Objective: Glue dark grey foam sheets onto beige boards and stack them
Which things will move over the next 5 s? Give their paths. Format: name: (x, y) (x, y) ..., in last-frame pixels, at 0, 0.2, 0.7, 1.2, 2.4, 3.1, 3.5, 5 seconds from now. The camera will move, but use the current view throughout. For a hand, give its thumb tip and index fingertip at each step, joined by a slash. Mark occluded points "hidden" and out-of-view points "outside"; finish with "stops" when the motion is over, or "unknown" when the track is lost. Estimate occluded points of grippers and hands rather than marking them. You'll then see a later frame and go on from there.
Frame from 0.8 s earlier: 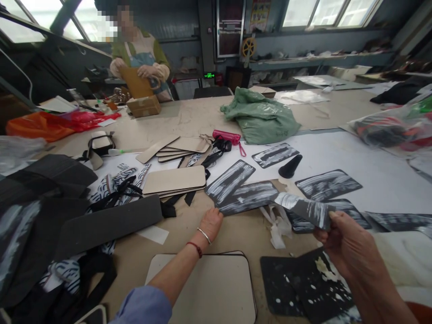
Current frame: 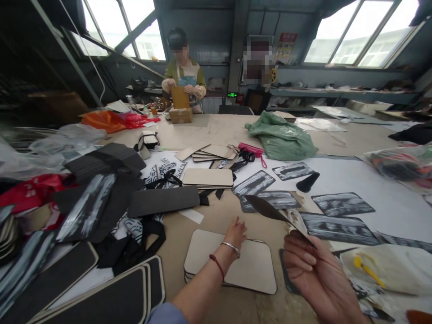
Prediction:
dark grey foam sheet with glue on one side: (278, 217) (254, 228) (224, 234) (202, 255) (227, 258) (227, 259) (229, 258) (230, 256)
left hand: (245, 220)/(241, 216) (236, 219)/(233, 214) (207, 214)/(210, 214) (188, 215)/(193, 218) (189, 244)/(189, 248) stops
right hand: (305, 234)/(310, 246) (285, 249)/(290, 262) (242, 273)/(246, 290) (221, 293)/(216, 302) (262, 289)/(264, 292) (269, 268)/(269, 274) stops

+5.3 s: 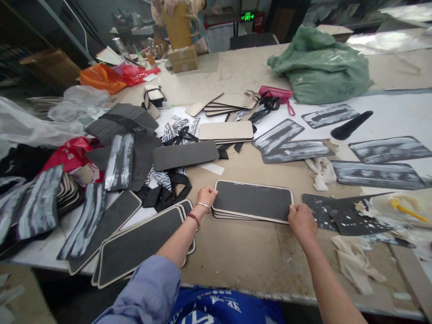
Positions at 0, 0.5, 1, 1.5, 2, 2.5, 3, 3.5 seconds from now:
left hand: (216, 192)/(215, 195) (215, 193)/(215, 195) (242, 195)/(238, 180) (238, 197)/(237, 181) (243, 197)/(238, 180) (219, 194)/(215, 184) (216, 192)/(217, 187) (222, 188)/(220, 192)
right hand: (292, 207)/(292, 210) (292, 206)/(292, 210) (293, 208)/(292, 210) (239, 194)/(247, 180) (267, 198)/(281, 187) (289, 205)/(292, 199) (292, 204)/(290, 199) (251, 212)/(260, 196)

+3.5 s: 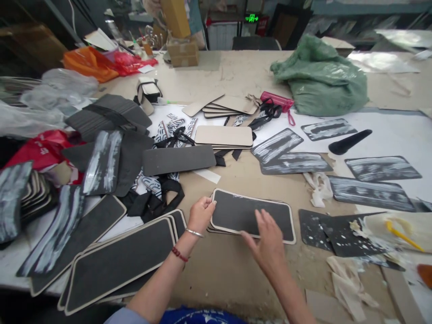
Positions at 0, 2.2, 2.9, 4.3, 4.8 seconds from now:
dark grey foam sheet with glue on one side: (251, 216) hidden (242, 222) (247, 217) (235, 210)
beige rounded board: (252, 217) hidden (243, 223) (247, 219) (234, 212)
left hand: (217, 202)/(215, 206) (222, 207)/(230, 209) (222, 220)/(218, 215) (215, 218)/(213, 215) (176, 225)/(177, 219)

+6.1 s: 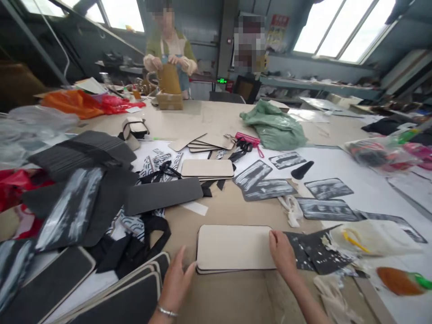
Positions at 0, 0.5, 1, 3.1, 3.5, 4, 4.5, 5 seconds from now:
dark grey foam sheet with glue on one side: (268, 189) (268, 189) (286, 187) (249, 230) (239, 241) (244, 251) (238, 248) (241, 249)
left hand: (191, 261)/(185, 249) (200, 257)/(195, 246) (230, 228)/(227, 227) (233, 235)/(231, 248) (226, 244)/(219, 258) (206, 247)/(204, 260) (202, 247)/(201, 259) (202, 247)/(201, 258)
right hand: (270, 233)/(269, 235) (276, 191)/(276, 195) (289, 189)/(290, 192) unknown

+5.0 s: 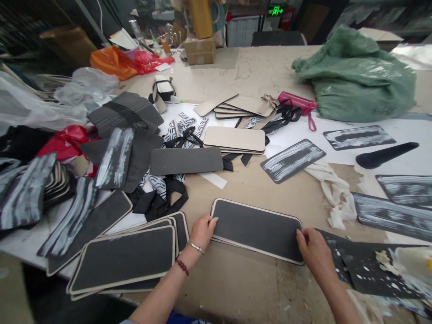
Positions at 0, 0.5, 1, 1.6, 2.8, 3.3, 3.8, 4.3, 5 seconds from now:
left hand: (216, 218)/(213, 228) (217, 219)/(212, 229) (217, 220)/(212, 228) (215, 219)/(210, 228) (245, 226)/(241, 206) (245, 224)/(242, 205) (217, 217)/(213, 206) (215, 219)/(215, 210) (216, 225)/(215, 219)
right hand: (299, 232)/(303, 240) (301, 232)/(304, 239) (299, 232)/(303, 239) (298, 231)/(303, 239) (282, 227)/(288, 223) (287, 232)/(300, 216) (296, 232)/(300, 225) (296, 232)/(303, 227) (289, 234)/(288, 237)

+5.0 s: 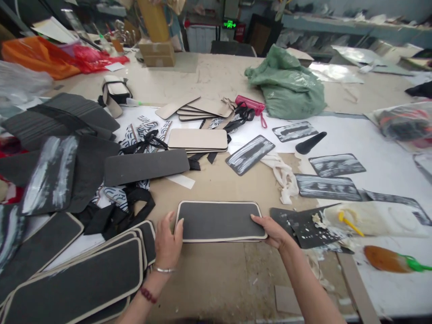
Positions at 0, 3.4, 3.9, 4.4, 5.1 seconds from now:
dark grey foam sheet with glue on one side: (219, 221) (63, 275) (63, 275) (63, 275) hidden
dark grey foam sheet with glue on one side: (250, 154) (250, 154) (248, 147) (245, 138) (199, 208)
beige rounded board: (219, 221) (63, 275) (63, 275) (63, 275) hidden
right hand: (250, 216)/(249, 219) (223, 200)/(222, 204) unknown

